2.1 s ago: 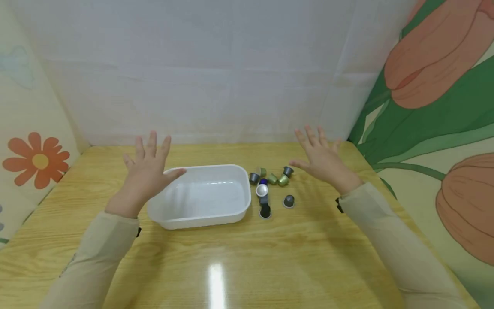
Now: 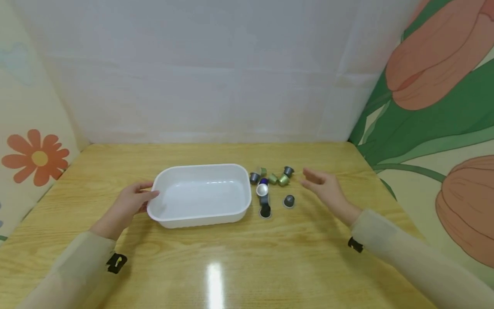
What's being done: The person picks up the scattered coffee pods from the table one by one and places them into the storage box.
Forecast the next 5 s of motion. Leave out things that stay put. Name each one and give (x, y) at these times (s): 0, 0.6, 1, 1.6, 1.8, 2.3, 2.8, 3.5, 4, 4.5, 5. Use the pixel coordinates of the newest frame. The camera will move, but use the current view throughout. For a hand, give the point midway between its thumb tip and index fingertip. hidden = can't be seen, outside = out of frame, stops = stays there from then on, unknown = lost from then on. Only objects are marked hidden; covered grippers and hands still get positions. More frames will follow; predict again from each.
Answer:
dark gray coffee pod: (289, 201) (289, 201) (289, 201) (289, 200) (289, 200) (291, 197) (296, 192) (290, 185) (277, 182) (261, 181) (247, 178)
right hand: (295, 174) (289, 187) (284, 193) (279, 197) (279, 198) (281, 194) (288, 188) (283, 181) (271, 179) (255, 178) (240, 175)

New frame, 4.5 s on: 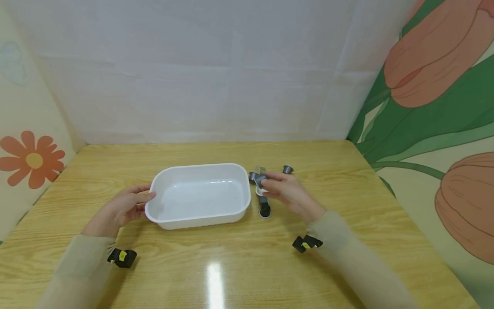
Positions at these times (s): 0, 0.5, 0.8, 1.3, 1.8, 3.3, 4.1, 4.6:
dark gray coffee pod: (260, 180) (246, 178) (240, 175) (233, 174) (230, 176) (219, 183) stops
right hand: (254, 178) (239, 175) (233, 172) (225, 173) (225, 178) (273, 171) (288, 165) (291, 164)

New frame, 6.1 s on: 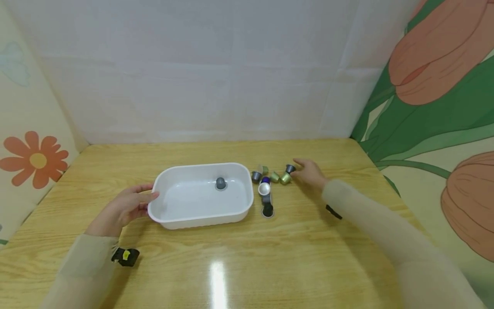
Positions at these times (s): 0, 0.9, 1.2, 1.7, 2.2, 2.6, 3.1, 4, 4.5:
dark gray coffee pod: (290, 169) (290, 168) (293, 166) (301, 163) (300, 164) (298, 164) (292, 165) (281, 172) (272, 174)
right hand: (284, 166) (279, 170) (282, 168) (288, 169) (290, 165) (287, 167) (281, 168) (270, 175) (261, 178)

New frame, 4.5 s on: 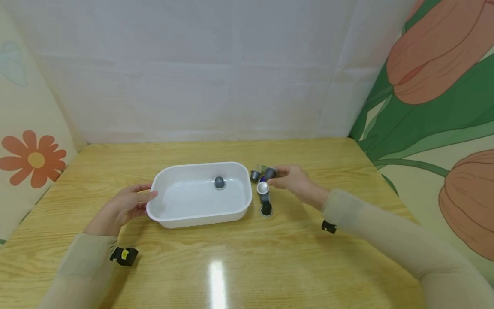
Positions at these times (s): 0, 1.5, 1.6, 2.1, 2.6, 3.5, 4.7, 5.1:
dark gray coffee pod: (270, 173) (243, 175) (242, 175) (235, 177) (230, 179) (224, 184) (222, 201) (222, 201)
right hand: (259, 177) (234, 178) (232, 179) (226, 181) (222, 183) (214, 189) (253, 171) (268, 168)

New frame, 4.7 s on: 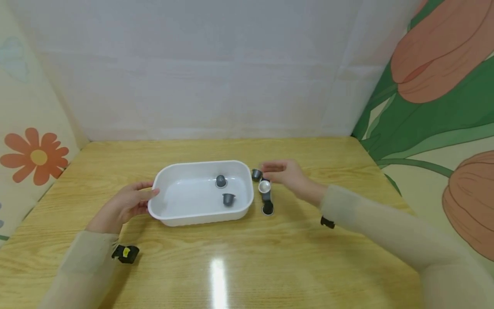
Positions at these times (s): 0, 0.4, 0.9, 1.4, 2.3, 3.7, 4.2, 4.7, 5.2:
right hand: (255, 170) (270, 167) (277, 170) (278, 172) (276, 174) (275, 177) (279, 175) (278, 172) (272, 172)

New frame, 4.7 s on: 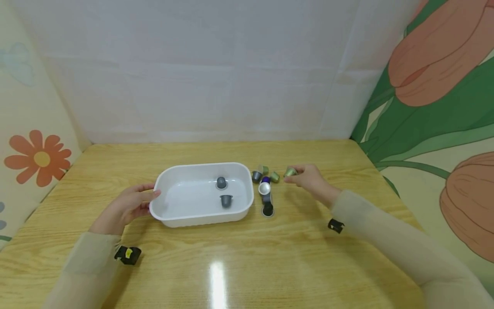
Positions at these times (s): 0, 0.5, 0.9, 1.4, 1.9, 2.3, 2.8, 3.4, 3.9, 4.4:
green coffee pod: (290, 172) (284, 171) (276, 172) (264, 175) (250, 181) (242, 186) (237, 189) (229, 210) stops
right hand: (278, 174) (272, 173) (262, 175) (251, 178) (236, 184) (228, 190) (224, 193) (237, 185) (260, 183) (271, 176)

